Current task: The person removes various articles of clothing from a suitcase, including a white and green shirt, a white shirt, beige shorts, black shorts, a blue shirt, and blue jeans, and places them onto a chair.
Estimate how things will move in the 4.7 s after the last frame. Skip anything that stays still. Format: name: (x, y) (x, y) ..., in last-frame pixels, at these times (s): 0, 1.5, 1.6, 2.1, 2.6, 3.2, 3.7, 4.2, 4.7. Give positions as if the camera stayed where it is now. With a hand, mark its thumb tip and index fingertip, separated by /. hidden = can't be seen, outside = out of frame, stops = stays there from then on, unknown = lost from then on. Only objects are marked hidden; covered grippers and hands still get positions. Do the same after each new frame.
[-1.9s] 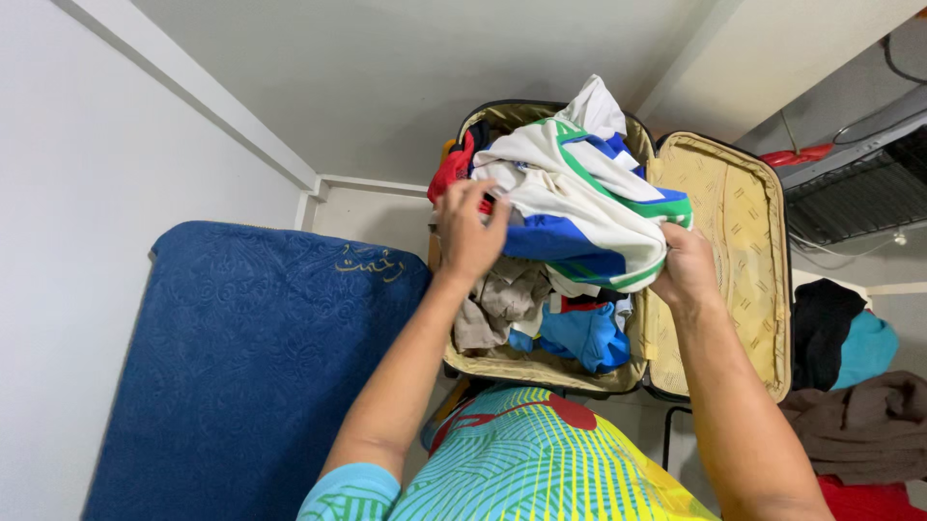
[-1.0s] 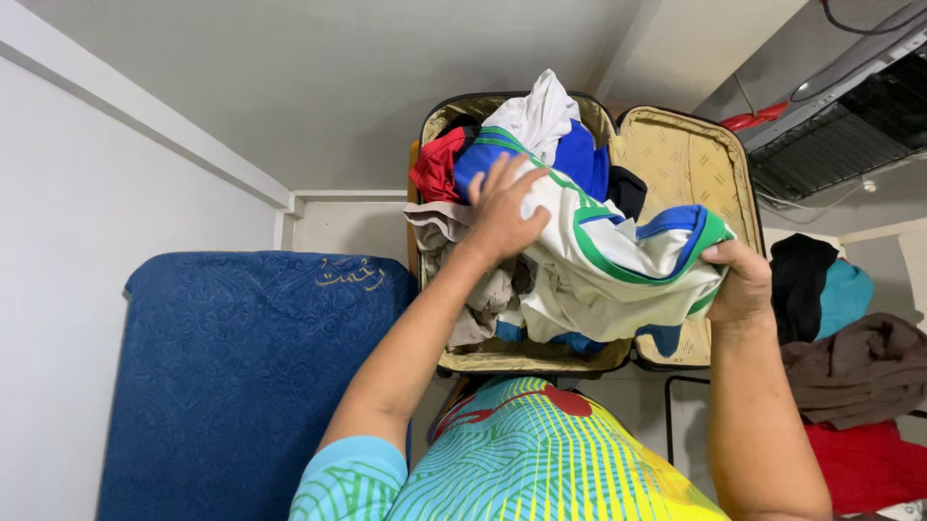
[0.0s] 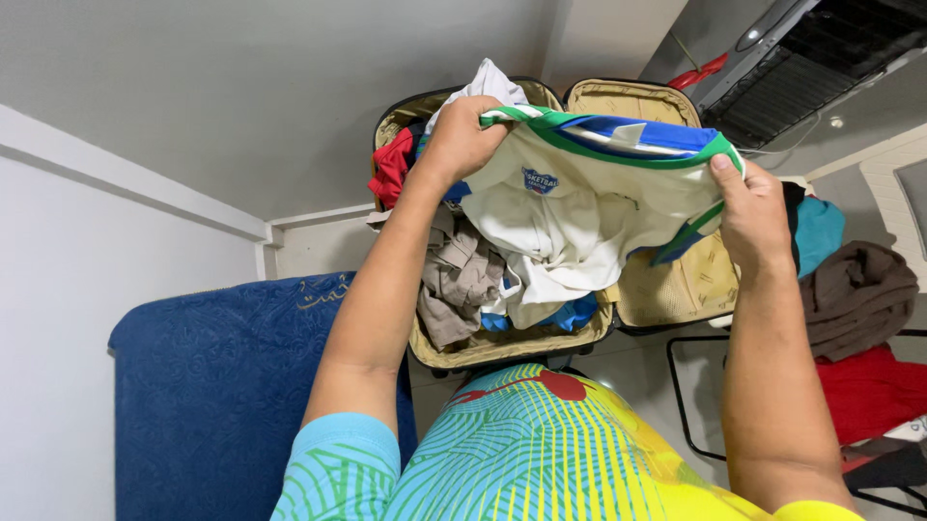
white, green and blue shirt: (587, 195) (551, 168) (599, 186) (812, 264) (893, 316) (887, 444) (880, 453) stops
left hand: (510, 125)/(511, 120) (425, 155)/(430, 124) (465, 195)/(476, 179) (781, 347)/(796, 214) outside (822, 380)/(811, 372) (855, 396)/(850, 386) (803, 346)/(799, 335) (700, 251)/(700, 231)
right hand: (721, 161)/(700, 163) (653, 164)/(672, 132) (698, 168)/(731, 122) outside (824, 382)/outside (901, 453)/(920, 452) (884, 457)/(915, 468) (814, 413)/(832, 398) (761, 306)/(770, 279)

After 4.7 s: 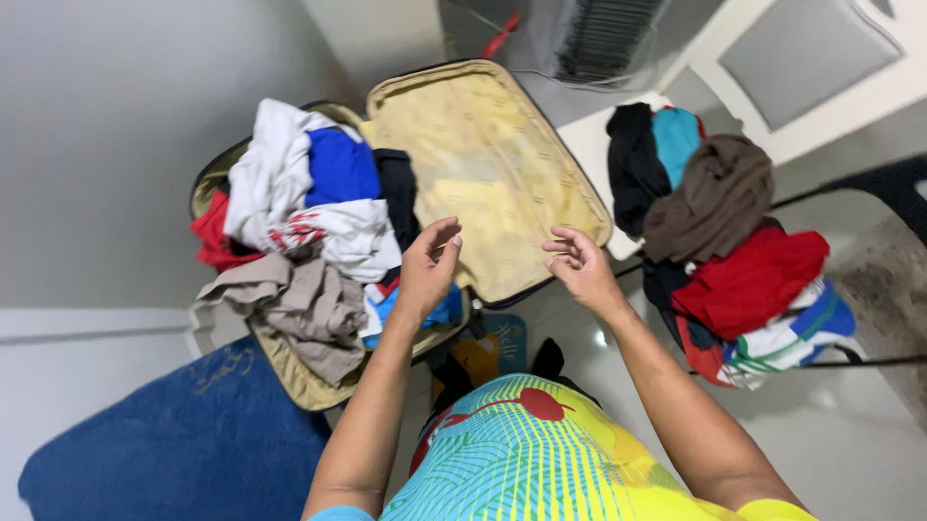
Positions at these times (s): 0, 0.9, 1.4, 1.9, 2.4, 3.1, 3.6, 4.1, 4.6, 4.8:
white shirt with red lettering: (297, 203) (227, 229) (210, 269) (255, 251) (255, 243) (240, 246) (232, 257) (253, 256) (267, 238) (268, 264)
left hand: (457, 241)/(455, 221) (249, 323)/(235, 306) (304, 340)/(251, 292) (278, 313)/(278, 306) (351, 342)/(319, 306) (345, 330)/(353, 319) (326, 322)/(340, 310) (265, 309)/(276, 300) (200, 303)/(199, 281) (180, 296)/(201, 278)
right hand: (550, 262)/(553, 232) (310, 274)/(311, 239) (312, 273)/(303, 269) (413, 257)/(417, 244) (354, 242)/(354, 233) (324, 313)/(329, 308) (317, 309)/(311, 299) (362, 225)/(363, 221) (421, 236)/(426, 217) (433, 215)/(417, 205)

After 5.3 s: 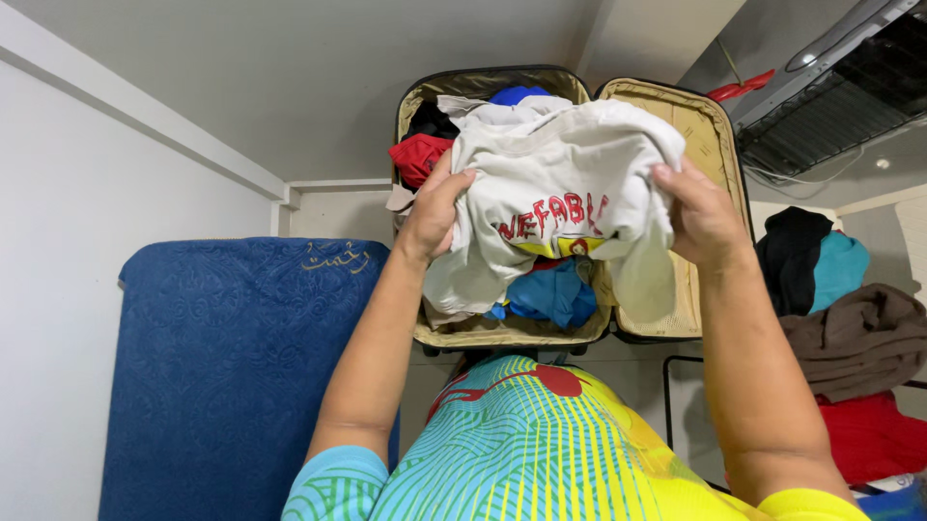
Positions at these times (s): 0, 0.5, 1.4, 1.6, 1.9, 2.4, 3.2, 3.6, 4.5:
white shirt with red lettering: (558, 188) (516, 195) (630, 230) (696, 268) (750, 323) (766, 345) (875, 490) (871, 477) (871, 477)
left hand: (473, 173)/(484, 137) (498, 184)/(502, 138) (483, 202)/(445, 168) (619, 278)/(609, 166) (764, 361)/(776, 260) (875, 346)/(866, 307) (818, 382)/(799, 365) (800, 362)/(790, 347) (565, 228)/(565, 213)
right hand: (658, 167)/(636, 144) (556, 236)/(555, 153) (730, 222)/(754, 176) (786, 257)/(804, 224) (857, 329)/(895, 288) (812, 394)/(895, 363) (919, 503)/outside (856, 461)/(874, 462) (657, 271)/(663, 248)

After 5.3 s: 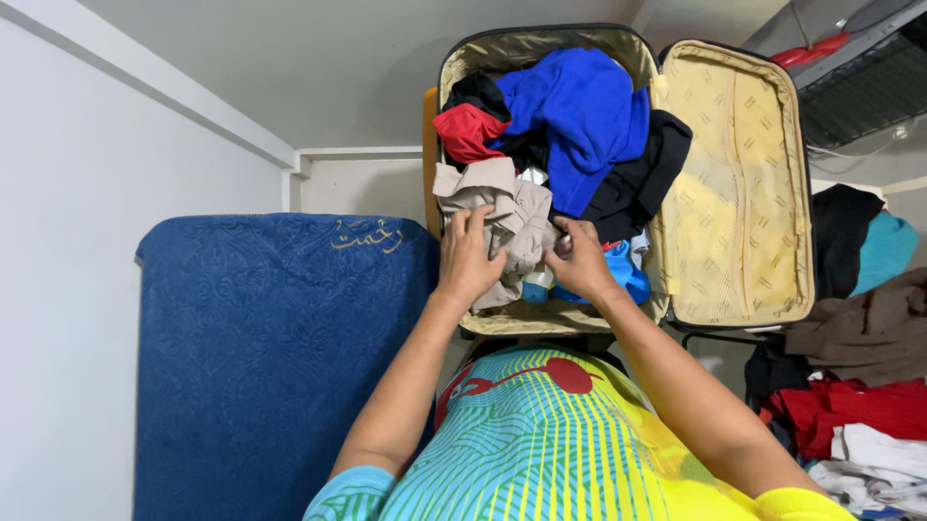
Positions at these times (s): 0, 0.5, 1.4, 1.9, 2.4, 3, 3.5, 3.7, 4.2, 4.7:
beige shorts: (504, 224) (527, 238) (612, 220) (582, 227) (611, 218) (572, 152) (591, 227) (572, 217) (706, 242) (790, 312)
left hand: (503, 247)/(488, 206) (486, 235)/(479, 229) (596, 265)/(582, 185) (529, 235)/(554, 187) (626, 247)/(602, 152) (563, 148)/(578, 129) (528, 215)/(526, 174) (594, 220)/(555, 161) (708, 194)/(745, 198) (787, 279)/(769, 192)
right hand: (549, 248)/(559, 220) (596, 233)/(607, 239) (680, 209)/(660, 169) (647, 223)/(685, 193) (664, 224)/(641, 212) (557, 248)/(623, 172) (682, 255)/(695, 210) (608, 283)/(624, 231) (649, 327)/(684, 267) (839, 380)/(889, 321)

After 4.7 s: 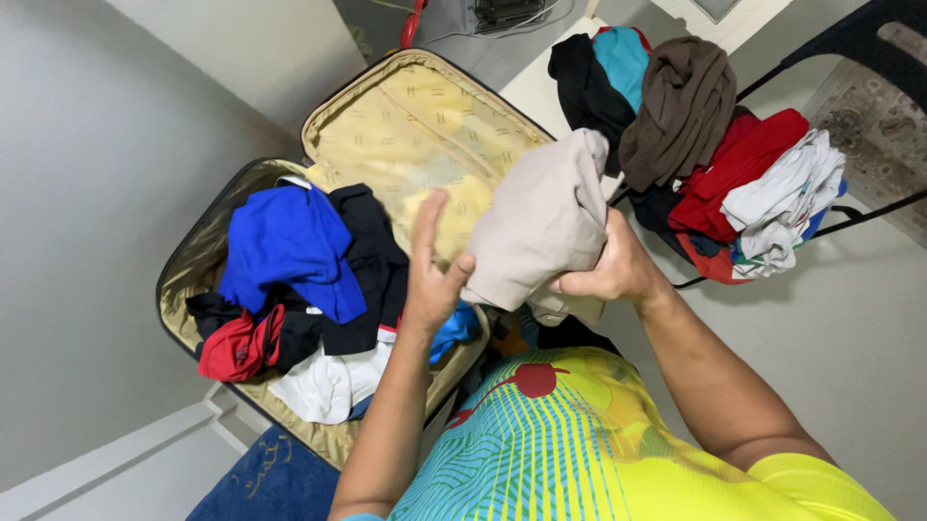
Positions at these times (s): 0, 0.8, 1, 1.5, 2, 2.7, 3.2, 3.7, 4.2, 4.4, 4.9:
beige shorts: (543, 224) (650, 94) (657, 91) (661, 92) (625, 64) stops
black shorts with red trim: (246, 340) (246, 340) (246, 340) (246, 340) (246, 340) (246, 340) (261, 322) (272, 334) (280, 349) (300, 331) (354, 339)
left hand: (470, 250)/(410, 199) (695, 65)/(689, 66) (679, 82)/(654, 82) (645, 108)/(636, 106) (593, 116)/(590, 107) (348, 288)/(343, 278) (291, 358)/(274, 347) (327, 358)/(319, 342) (270, 420)/(273, 399) (175, 414)/(183, 390) (280, 390)/(282, 369)
right hand: (562, 285)/(554, 211) (707, 102)/(704, 72) (706, 97)/(707, 76) (683, 98)/(692, 89) (669, 111)/(694, 88) (429, 251)/(416, 229) (348, 357)/(330, 340) (346, 363)/(305, 328) (355, 348)/(328, 328) (350, 334)/(339, 317) (390, 358)/(383, 324)

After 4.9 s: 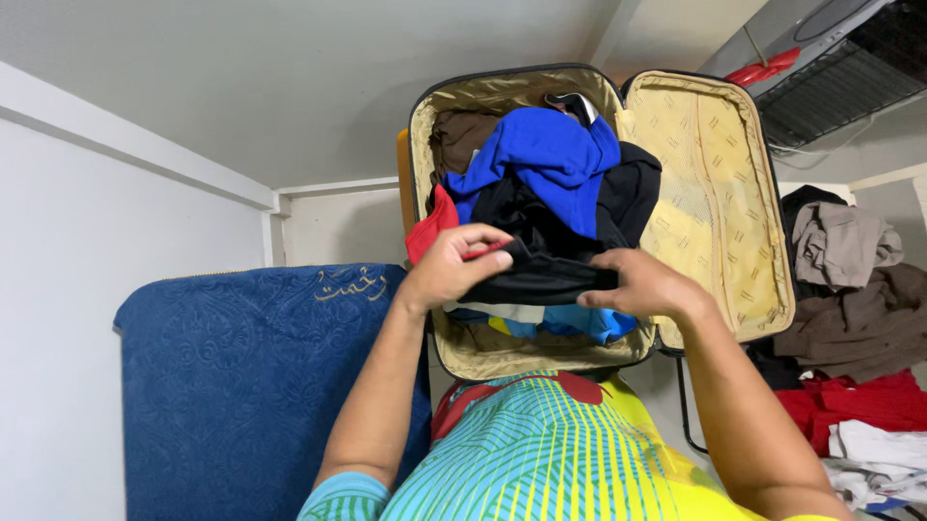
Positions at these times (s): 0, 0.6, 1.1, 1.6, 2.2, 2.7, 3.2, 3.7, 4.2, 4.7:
black shorts with red trim: (529, 263) (541, 269) (564, 293) (536, 274) (642, 301) (567, 261) (551, 274) (563, 280) (562, 256) (527, 189)
royal blue shirt: (543, 156) (543, 156) (543, 156) (507, 131) (524, 133) stops
left hand: (502, 254)/(510, 240) (536, 265)/(540, 247) (537, 230)/(529, 176) (514, 163)/(466, 125) (607, 327)/(627, 241) (486, 188)/(478, 179) (480, 222)/(461, 208) (503, 247)/(507, 236) (571, 250)/(560, 231) (487, 160)/(485, 117)
right hand: (583, 305)/(590, 276) (625, 333)/(610, 323) (629, 295)/(662, 252) (586, 317)/(607, 298) (686, 318)/(667, 292) (706, 259)/(728, 258) (624, 265)/(665, 225) (637, 269)/(626, 270) (598, 270)/(615, 229) (572, 262)/(575, 228)

